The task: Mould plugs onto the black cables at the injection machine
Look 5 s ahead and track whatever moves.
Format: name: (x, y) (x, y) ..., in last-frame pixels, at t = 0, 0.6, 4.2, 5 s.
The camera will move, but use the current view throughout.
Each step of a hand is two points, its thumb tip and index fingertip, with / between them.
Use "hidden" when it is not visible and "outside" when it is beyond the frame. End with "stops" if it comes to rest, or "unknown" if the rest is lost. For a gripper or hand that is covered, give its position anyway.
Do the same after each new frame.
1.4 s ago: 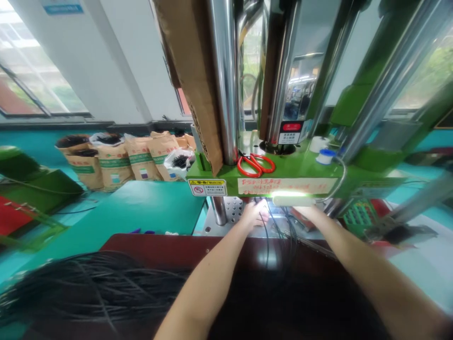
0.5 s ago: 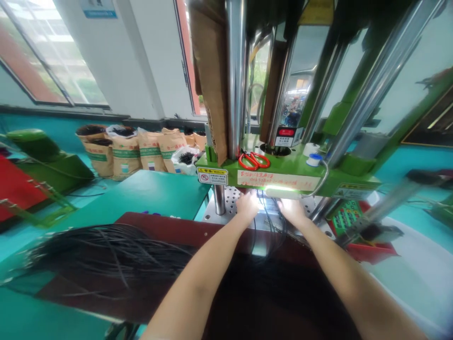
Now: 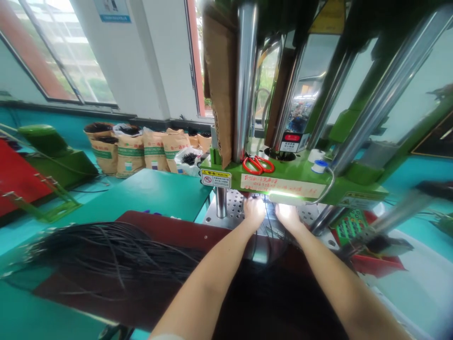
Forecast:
bunch of black cables: (269, 223) (270, 229) (275, 243) (275, 243)
left hand: (261, 204)/(259, 201) (267, 207)/(267, 208) (185, 323)/(177, 328) (181, 329)/outside

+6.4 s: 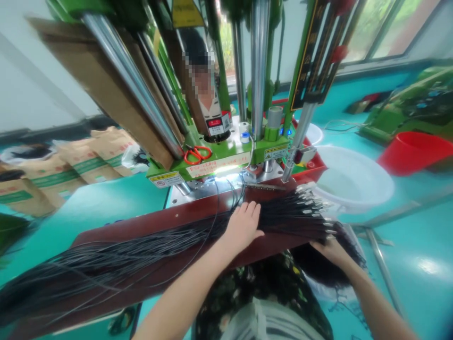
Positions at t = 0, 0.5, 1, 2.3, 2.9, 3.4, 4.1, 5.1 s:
bunch of black cables: hidden (266, 204) (270, 189) (286, 254) (295, 261) (286, 257) (278, 263) (259, 260)
metal connector holder bar: (262, 188) (262, 188) (262, 188) (262, 188) (262, 188) (262, 188) (262, 188) (269, 198)
left hand: (264, 231)/(261, 207) (261, 207)/(259, 207) (258, 201)/(254, 209) (261, 210)/(260, 212) (287, 297)/(293, 274) (297, 238)/(298, 249) (289, 221)/(287, 231) (275, 224)/(273, 231)
right hand: (311, 238)/(307, 235) (311, 238)/(307, 229) (313, 260)/(297, 242) (310, 222)/(297, 221) (284, 242)/(268, 242) (276, 206)/(260, 205) (259, 219)/(248, 213) (282, 219)/(279, 215)

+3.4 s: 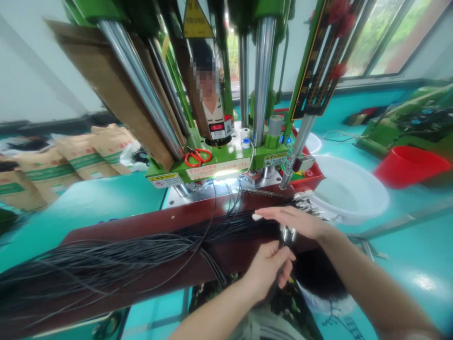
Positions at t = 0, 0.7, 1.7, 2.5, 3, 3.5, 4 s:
bunch of black cables: (280, 264) (272, 270) (253, 267) (258, 268) (261, 265) stops
metal connector holder bar: (265, 194) (265, 194) (265, 204) (266, 203) (266, 206) (262, 210) (261, 210)
left hand: (292, 245)/(293, 258) (285, 228)/(282, 238) (271, 230)/(269, 238) (276, 229)/(273, 239) (274, 227)/(268, 234) (263, 219)/(260, 229) (268, 222)/(263, 234)
right hand: (273, 212)/(258, 211) (255, 224)/(244, 218) (278, 226)/(275, 222) (278, 224)/(274, 217) (281, 223)/(274, 214) (278, 226)/(272, 217) (278, 227)/(271, 218)

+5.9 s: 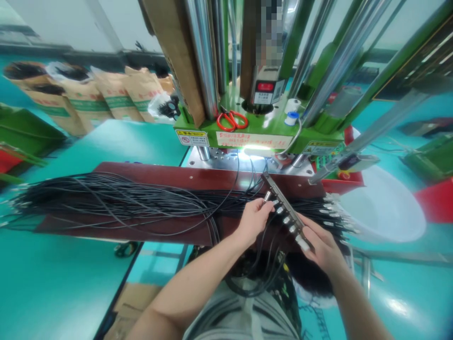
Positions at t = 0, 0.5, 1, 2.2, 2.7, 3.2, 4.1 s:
bunch of black cables: (271, 246) (269, 247) (270, 245) (291, 229) (269, 210) stops
metal connector holder bar: (285, 203) (280, 205) (281, 204) (301, 200) (266, 182) (262, 184) (262, 185)
left hand: (275, 202)/(271, 211) (270, 201)/(270, 211) (265, 200)/(259, 213) (267, 237)/(268, 230) (239, 205)/(242, 204) (246, 166)/(250, 169) (243, 167)/(246, 168)
right hand: (302, 225)/(292, 213) (297, 229)/(288, 215) (300, 231)/(291, 215) (325, 210)/(320, 202) (286, 186)/(281, 185) (283, 187)/(278, 188) (286, 176)/(280, 176)

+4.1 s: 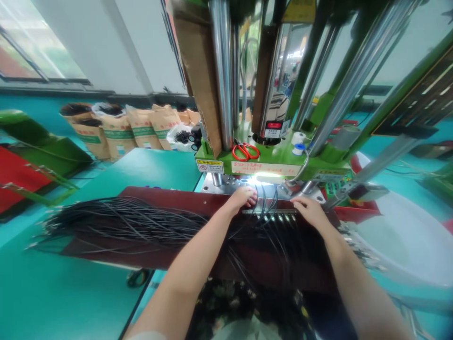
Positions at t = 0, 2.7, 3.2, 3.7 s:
bunch of black cables: (263, 198) (269, 193) (264, 187) (280, 205)
left hand: (254, 194)/(256, 194) (268, 175)/(272, 177) (265, 170)/(275, 169) (286, 188)/(291, 192)
right hand: (296, 202)/(290, 202) (291, 179)/(287, 178) unknown

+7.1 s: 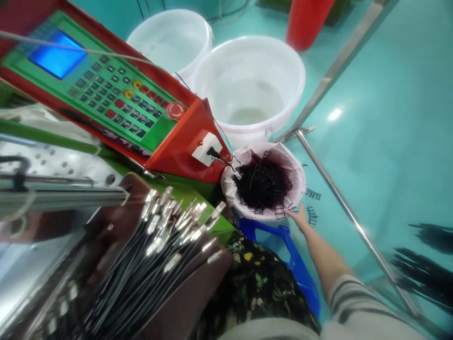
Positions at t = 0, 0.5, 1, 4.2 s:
bunch of black cables: outside outside outside (60, 256)
metal connector holder bar: (20, 332) (20, 332) (20, 332) (1, 218)
black plastic sprue: (292, 208) (282, 193) hidden hidden
right hand: (287, 207)/(298, 201) (280, 188)/(285, 182) (278, 176)/(273, 168) outside

